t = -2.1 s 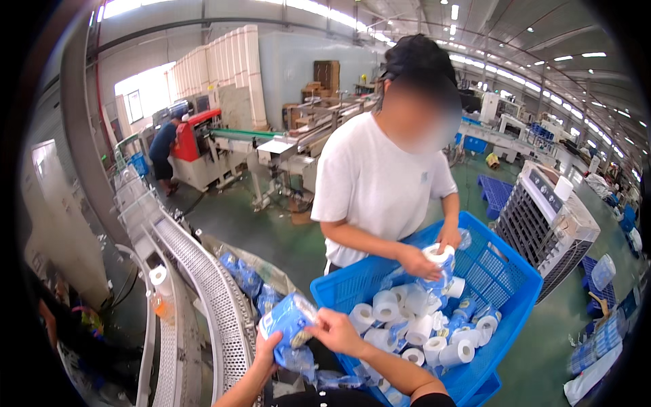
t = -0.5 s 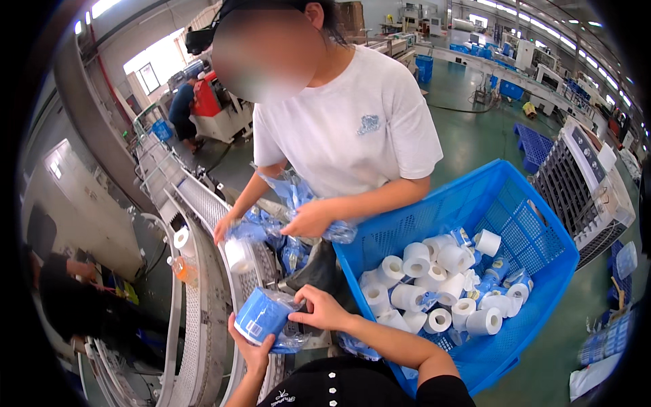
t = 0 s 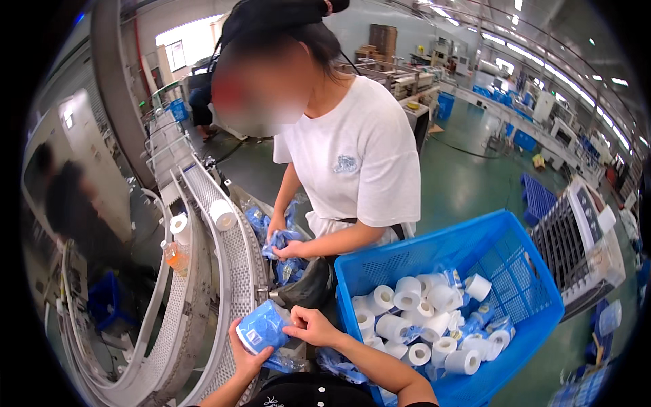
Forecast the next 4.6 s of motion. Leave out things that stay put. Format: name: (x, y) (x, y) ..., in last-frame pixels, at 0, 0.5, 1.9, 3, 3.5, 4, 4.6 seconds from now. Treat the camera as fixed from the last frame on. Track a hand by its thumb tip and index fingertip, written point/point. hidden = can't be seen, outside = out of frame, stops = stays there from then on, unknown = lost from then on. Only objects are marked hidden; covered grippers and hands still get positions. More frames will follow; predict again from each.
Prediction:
white toilet paper roll: (263, 328) (292, 330) (295, 339) (279, 347) (294, 343) (272, 321) (265, 327)
blue plastic roll wrapper: (264, 330) (289, 335) (290, 348) (267, 361) (284, 349) (272, 333) (266, 344)
left hand: (272, 349)/(241, 317) (283, 330)/(279, 325) (286, 341)/(277, 330) (252, 323)/(276, 328) (266, 325)/(287, 328) (255, 321)/(265, 315) (238, 324)/(258, 311)
right hand: (286, 331)/(298, 326) (297, 323)/(302, 326) (287, 323)/(302, 328) (286, 335)/(278, 313) (291, 321)/(287, 322) (293, 315)/(297, 307) (297, 318)/(291, 318)

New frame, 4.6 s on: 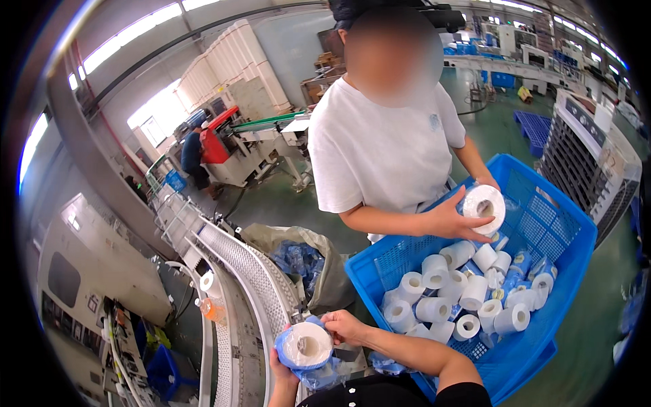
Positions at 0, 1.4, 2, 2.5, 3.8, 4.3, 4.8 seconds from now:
white toilet paper roll: (305, 346) (318, 294) (269, 313) (263, 367) (155, 224) stops
blue plastic roll wrapper: (303, 359) (281, 338) (327, 382) (311, 406) hidden hidden hidden
left hand: (272, 347)/(290, 332) (257, 320)/(272, 323) (329, 382)/(335, 373) outside/(312, 402) (286, 270)/(278, 260) (253, 361)/(246, 356) (328, 338)/(330, 331)
right hand: (324, 328)/(318, 329) (354, 282)/(342, 289) (303, 289)/(297, 293) (271, 347)/(279, 348) (459, 319)/(460, 318) (450, 301)/(451, 304) (489, 269)/(486, 260)

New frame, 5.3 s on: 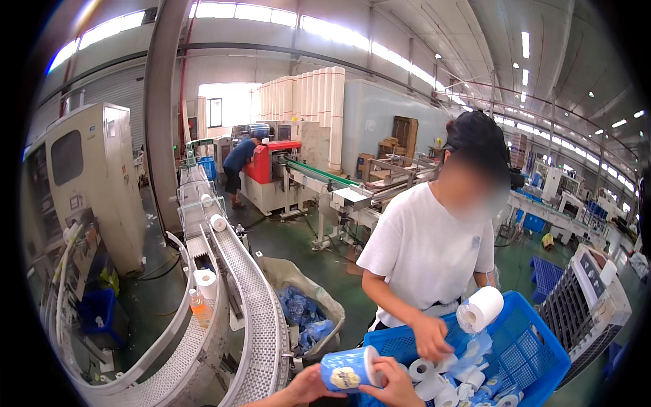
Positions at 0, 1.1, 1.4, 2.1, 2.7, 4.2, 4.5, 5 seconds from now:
white toilet paper roll: (351, 369) (277, 387) (280, 381) (301, 387) (293, 354) (262, 357) (261, 369) (248, 396)
blue plastic roll wrapper: (348, 370) (271, 386) (274, 380) (297, 388) (302, 368) (182, 376) (186, 400) (208, 394)
left hand: (317, 363)/(342, 363) (253, 364)/(276, 370) (255, 366)/(280, 364) (282, 368)/(305, 370) (279, 348)/(300, 342) (168, 374)/(162, 367) (167, 389)/(172, 384) (183, 377)/(194, 385)
right hand: (360, 388)/(376, 373) outside/(293, 388) (306, 396)/(315, 392) (324, 362)/(321, 362) (345, 350)/(349, 343) (279, 344)/(267, 347) (259, 359)/(249, 362) (257, 382)/(256, 383)

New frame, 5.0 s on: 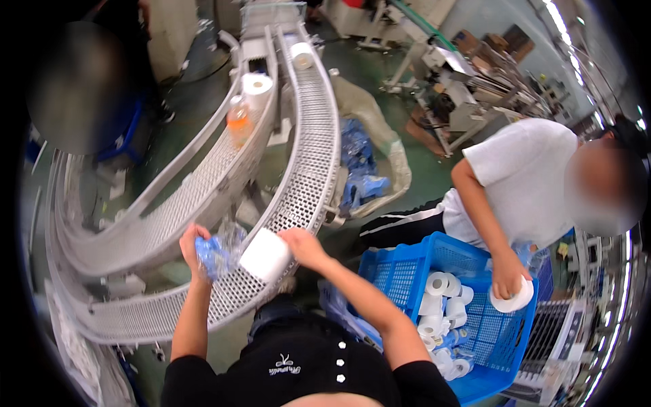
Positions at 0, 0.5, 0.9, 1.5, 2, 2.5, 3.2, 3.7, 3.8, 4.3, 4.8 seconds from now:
white toilet paper roll: (265, 255) (403, 41) stops
blue plastic roll wrapper: (218, 253) (330, 152) (391, 195) (370, 160) (360, 171) (374, 183) (374, 183) hidden hidden hidden hidden
white toilet paper roll: hidden hidden hidden hidden hidden hidden hidden (469, 325) (471, 323) (463, 299) (462, 303)
blue plastic roll wrapper: hidden hidden hidden hidden hidden hidden hidden (470, 326) (471, 324) (459, 295) (460, 301)
left hand: (191, 230)/(204, 240) (315, 158)/(299, 143) (391, 186)/(390, 174) (367, 155)/(354, 149) (353, 177)/(350, 172) (380, 177)/(376, 169) (378, 251)/(374, 249) (466, 323)/(464, 289) (470, 315)/(467, 281) (463, 274)/(469, 284) (454, 281)/(455, 273)
right hand: (283, 238)/(281, 237) (398, 309)/(399, 304) (437, 376)/(438, 374) (415, 348)/(414, 347) (350, 357)/(365, 354) (370, 347)/(377, 347) (355, 351)/(365, 350) (466, 338)/(479, 324) (460, 345)/(487, 330) (473, 343)/(491, 328) (451, 339)/(478, 322)

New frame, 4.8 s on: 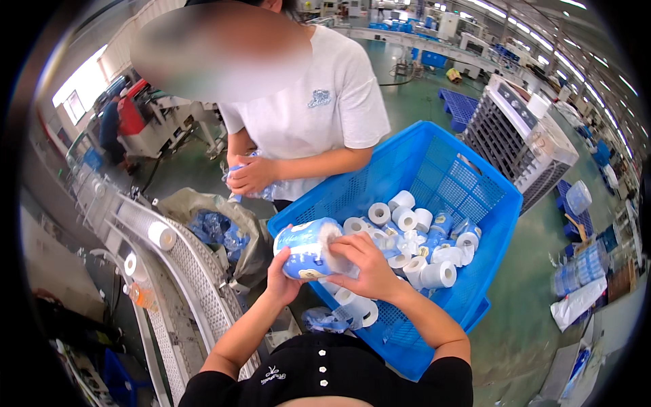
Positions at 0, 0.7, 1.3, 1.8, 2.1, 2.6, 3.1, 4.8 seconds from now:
white toilet paper roll: (310, 249) (287, 259) (300, 261) (282, 281) (274, 255) (274, 259) (284, 221) (517, 283)
blue plastic roll wrapper: (306, 249) (289, 259) (280, 245) (270, 232) (245, 242) (219, 266) (236, 311) (315, 300)
left hand: (282, 246)/(297, 233) (270, 264)/(264, 245) (257, 251)/(291, 246) (246, 264)/(276, 252) (229, 260)/(253, 242) (214, 284)/(213, 280) (217, 301)/(220, 304) (309, 297)/(313, 288)
right hand: (334, 281)/(333, 247) (318, 278)/(333, 278) (319, 241)/(320, 234) (313, 269)/(317, 267) (313, 266)/(313, 254) (306, 253)/(301, 239) (313, 223)/(293, 215) (520, 302)/(538, 282)

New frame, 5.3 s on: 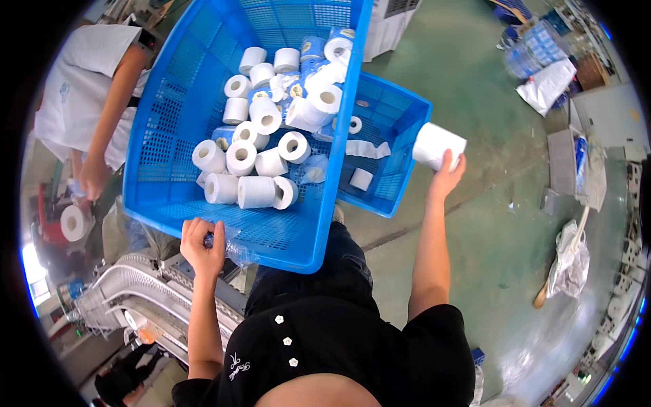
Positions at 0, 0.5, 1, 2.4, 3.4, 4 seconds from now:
blue plastic roll wrapper: (228, 244) (202, 244) (248, 339) (211, 309) (232, 330) (241, 331)
toilet paper roll in blue wrapper: hidden hidden hidden (165, 288) (189, 317) (196, 315)
left hand: (218, 224)/(213, 234) (195, 243)/(184, 250) (247, 346)/(239, 340) (165, 297)/(168, 271) (193, 340)/(189, 317) (197, 328)/(196, 305)
right hand: (449, 151)/(462, 152) (235, 82)/(239, 76) (334, 128)/(331, 132) (169, 290)/(147, 282) (167, 310)/(160, 303) (165, 309)/(162, 309)

